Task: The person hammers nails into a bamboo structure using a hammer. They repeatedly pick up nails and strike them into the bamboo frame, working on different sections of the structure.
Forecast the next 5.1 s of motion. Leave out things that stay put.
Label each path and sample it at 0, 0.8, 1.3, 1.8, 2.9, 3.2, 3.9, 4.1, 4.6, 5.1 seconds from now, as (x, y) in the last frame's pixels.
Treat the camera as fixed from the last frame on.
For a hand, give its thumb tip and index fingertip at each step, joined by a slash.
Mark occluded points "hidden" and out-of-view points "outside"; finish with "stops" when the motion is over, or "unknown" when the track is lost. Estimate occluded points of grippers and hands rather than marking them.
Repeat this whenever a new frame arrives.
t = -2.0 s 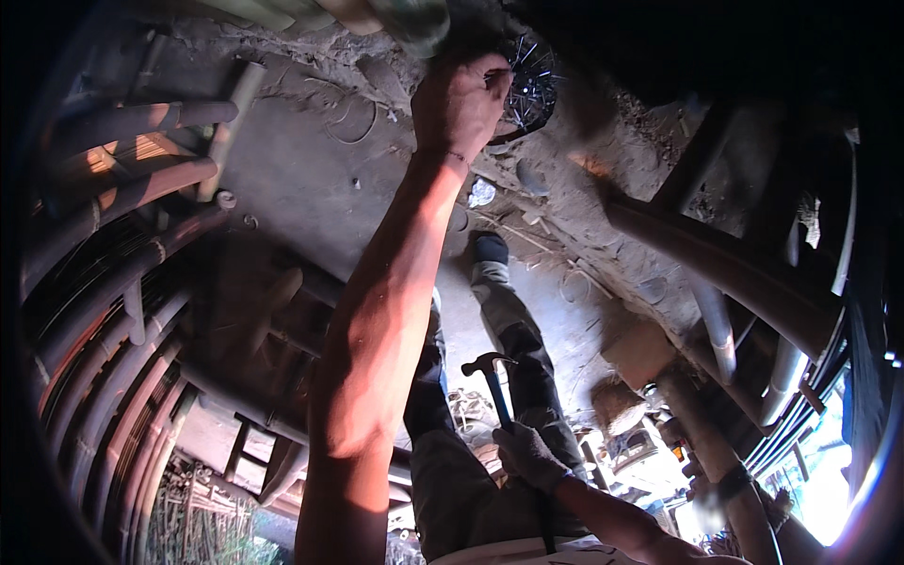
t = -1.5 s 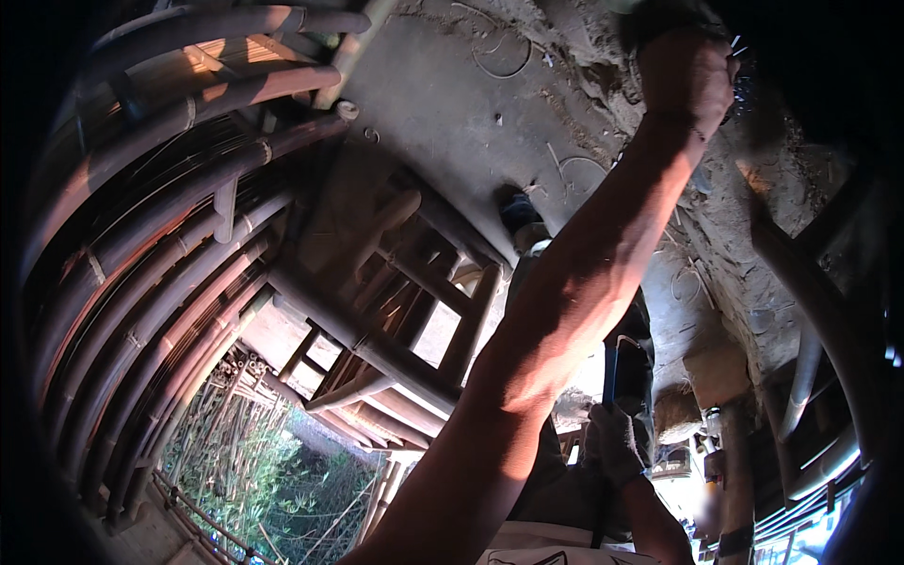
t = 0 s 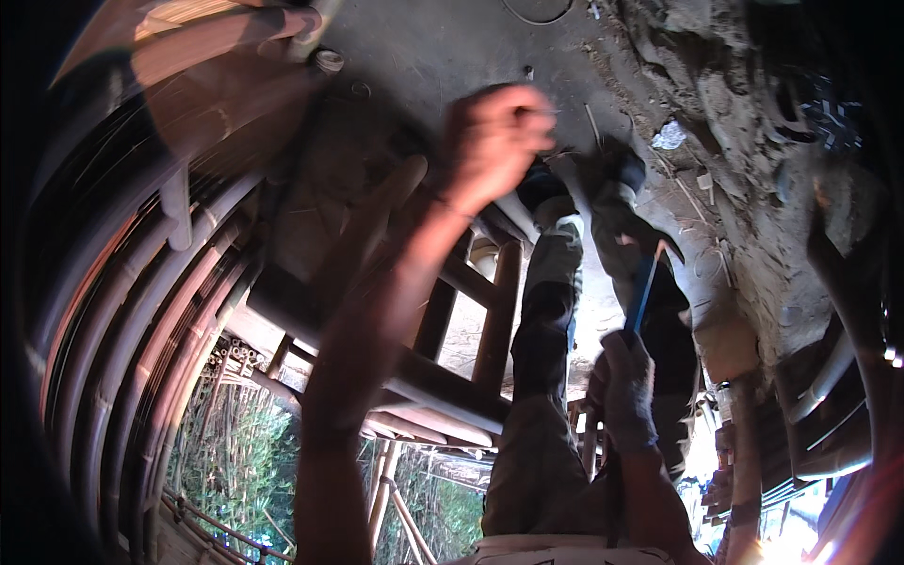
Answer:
claw hammer with blue handle: (647, 285) (471, 182) (458, 180) (477, 170) (468, 171) (470, 173) (454, 169) (465, 166) (477, 162) (460, 165)
thin metal nail: (548, 114) (414, 152) (418, 157) hidden (422, 160) (423, 162) (417, 151) stops
left hand: (544, 116)/(543, 110) (411, 152)/(410, 149) (417, 155)/(417, 155) (417, 155)/(416, 156) (418, 155)/(417, 156) (422, 161)/(419, 161) (412, 150)/(412, 149) stops
right hand: (606, 330)/(608, 344) (464, 217)/(467, 220) (452, 213)/(455, 217) (466, 203)/(469, 216) (459, 205)/(464, 215) (463, 204)/(464, 215) (452, 200)/(459, 216) (448, 198)/(453, 211) (466, 194)/(467, 207) (452, 198)/(457, 211)

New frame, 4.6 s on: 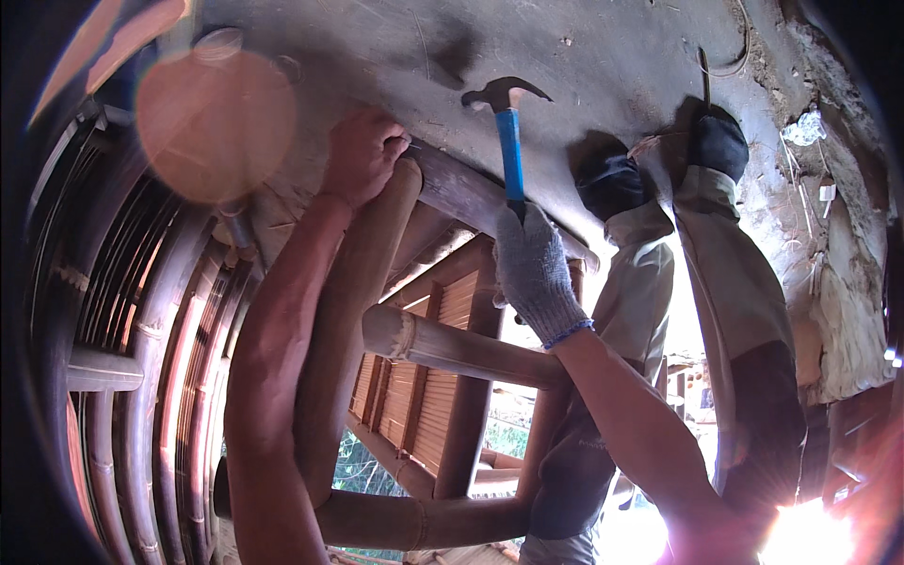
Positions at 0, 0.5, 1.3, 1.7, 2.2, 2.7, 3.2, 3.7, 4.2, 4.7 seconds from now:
claw hammer with blue handle: (510, 150) (481, 159) (568, 130) (509, 141) (470, 153) (544, 107) (453, 139) (458, 180) (707, 368) (713, 403)
thin metal nail: (410, 144) (404, 143) (435, 124) (415, 138) (414, 141) (414, 146) hidden hidden hidden hidden
left hand: (401, 138)/(398, 134) (396, 139)/(393, 136) (418, 144)/(416, 141) (411, 141)/(409, 139) (407, 143)/(402, 139) (410, 180)/(390, 154) (409, 222)/(391, 188) (413, 212)/(414, 184) unknown
right hand: (498, 211)/(501, 231) (474, 225)/(485, 240) (544, 190)/(540, 215) (500, 207)/(508, 224) (483, 219)/(502, 215) (491, 189)/(502, 202) (476, 203)/(489, 207) (466, 231)/(476, 247) (667, 424)/(659, 439) (683, 443)/(682, 453)

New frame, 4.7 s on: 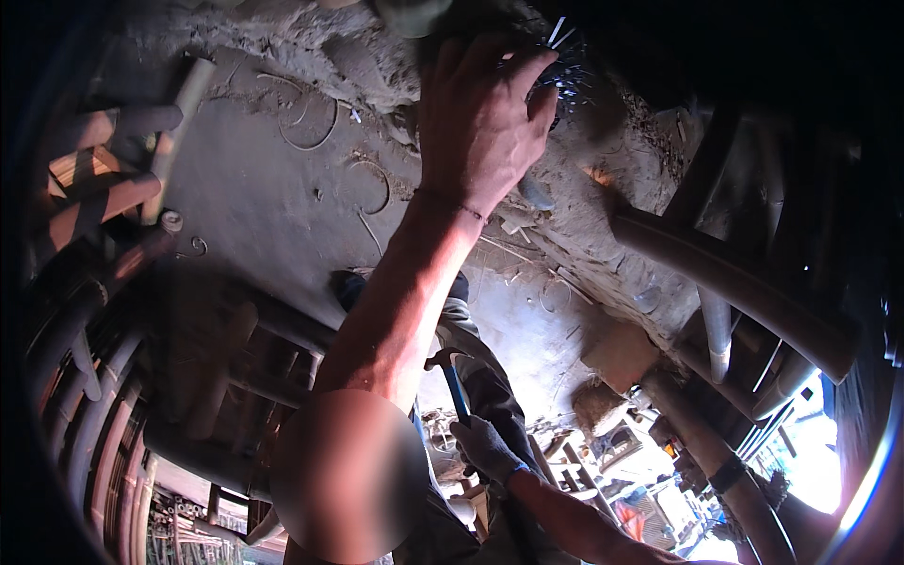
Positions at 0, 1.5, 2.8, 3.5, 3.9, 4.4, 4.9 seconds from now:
claw hammer with blue handle: (456, 388) (301, 303) (284, 310) (287, 314) (285, 307) (506, 344) (607, 398)
left hand: (552, 86)/(552, 52) (262, 299)/(260, 299) (258, 344)/(247, 337) (259, 345)/(249, 339) (259, 338)/(247, 330) (320, 461)/(291, 488) (362, 443)/(340, 453)
right hand: (452, 425)/(459, 435) (299, 337)/(309, 348) (292, 335)/(301, 338) (285, 340)/(297, 353) (296, 335)/(310, 339) (531, 380)/(546, 395) (603, 428)/(615, 438)

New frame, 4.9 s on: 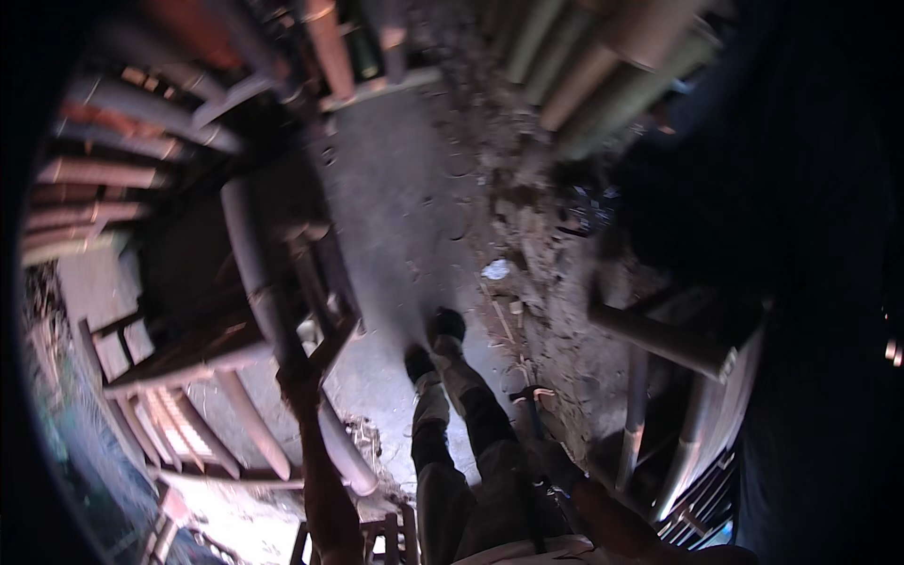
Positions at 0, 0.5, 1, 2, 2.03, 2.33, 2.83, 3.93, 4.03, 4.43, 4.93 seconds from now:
claw hammer with blue handle: (534, 417) (531, 441) (527, 441) (530, 438) (532, 438) (540, 438) hidden (583, 271) (540, 233) outside (156, 35)
handful of metal nails: hidden hidden (585, 196) (582, 189) (586, 192) (596, 206) (639, 183) hidden hidden hidden hidden
left hand: (307, 376)/(278, 374) (357, 428)/(340, 421) (586, 205)/(585, 174) (572, 164)/(575, 175) (571, 163)/(576, 173) (594, 179)/(601, 187) (630, 168)/(637, 180) (552, 334)/(553, 322) (537, 300)/(539, 283) (364, 33)/(363, 21) (86, 215)/(106, 187)
right hand: (522, 444)/(530, 454) (521, 469)/(524, 481) (526, 467)/(524, 477) (529, 465)/(528, 472) (531, 464)/(529, 472) (538, 462)/(534, 469) (557, 447)/(556, 456) (589, 367)/(581, 370) (570, 329)/(566, 335) (373, 23)/(402, 29) (185, 33)/(195, 23)

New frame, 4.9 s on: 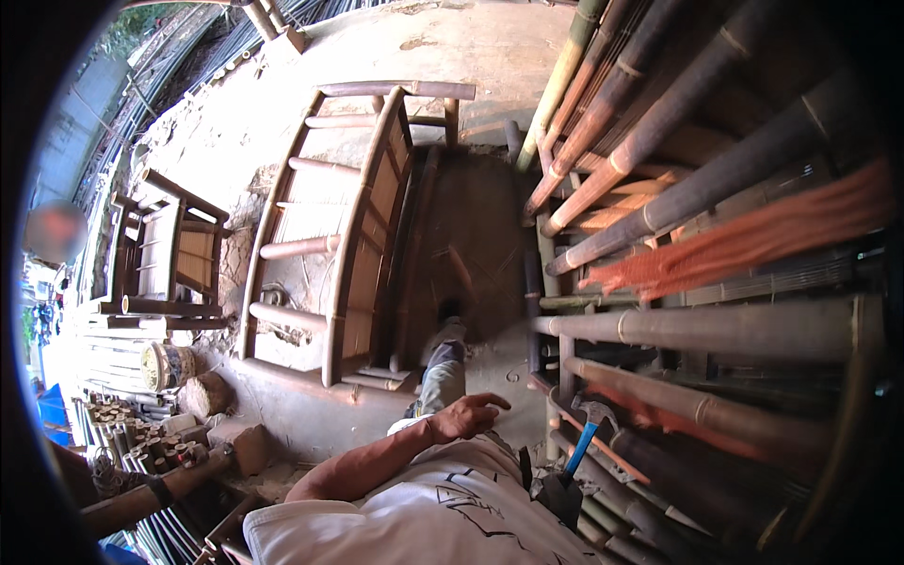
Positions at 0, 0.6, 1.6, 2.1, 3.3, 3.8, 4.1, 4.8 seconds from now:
claw hammer with blue handle: (582, 444) (569, 214) (559, 107) (505, 70) (422, 65) (423, 75) (423, 74) (451, 64)
thin metal nail: hidden hidden hidden hidden (391, 92) (391, 92) (392, 92) (439, 58)
left hand: (500, 411)/(509, 414) (511, 224)/(521, 235) (522, 119)/(529, 116) (500, 89)/(498, 94) (391, 93)/(389, 93) (391, 93)/(389, 92) (391, 93)/(389, 92) (442, 57)/(441, 59)
right hand: (549, 480)/(548, 486) (548, 250)/(558, 258) (559, 129)/(561, 130) (508, 88)/(510, 90) (433, 60)/(440, 62) (432, 70)/(439, 71) (431, 70)/(437, 72) (445, 59)/(448, 58)

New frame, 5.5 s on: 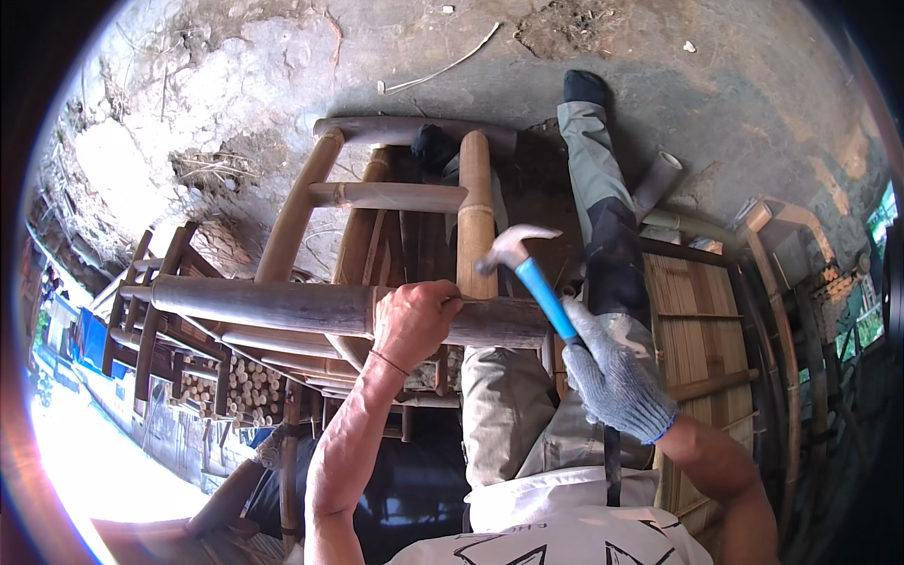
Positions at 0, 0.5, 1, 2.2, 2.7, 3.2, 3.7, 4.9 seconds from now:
claw hammer with blue handle: (544, 294) (605, 240) (565, 298) (564, 296) (589, 266) (585, 268) (596, 258) (680, 198)
thin metal nail: hidden hidden hidden hidden hidden (569, 379) (490, 296) hidden
left hand: (457, 303)/(454, 300) (472, 296)/(467, 295) (469, 301)/(466, 299) (471, 303)/(468, 301) (473, 301)/(470, 297) (570, 376)/(569, 364) (486, 300)/(480, 293) (439, 272)/(432, 286)
right hand: (573, 354)/(570, 302) (611, 309)/(614, 264) (589, 352)/(588, 309) (589, 351)/(588, 311) (592, 332)/(595, 296) (576, 346)/(580, 325) (602, 328)/(600, 310) (659, 283)/(656, 240)

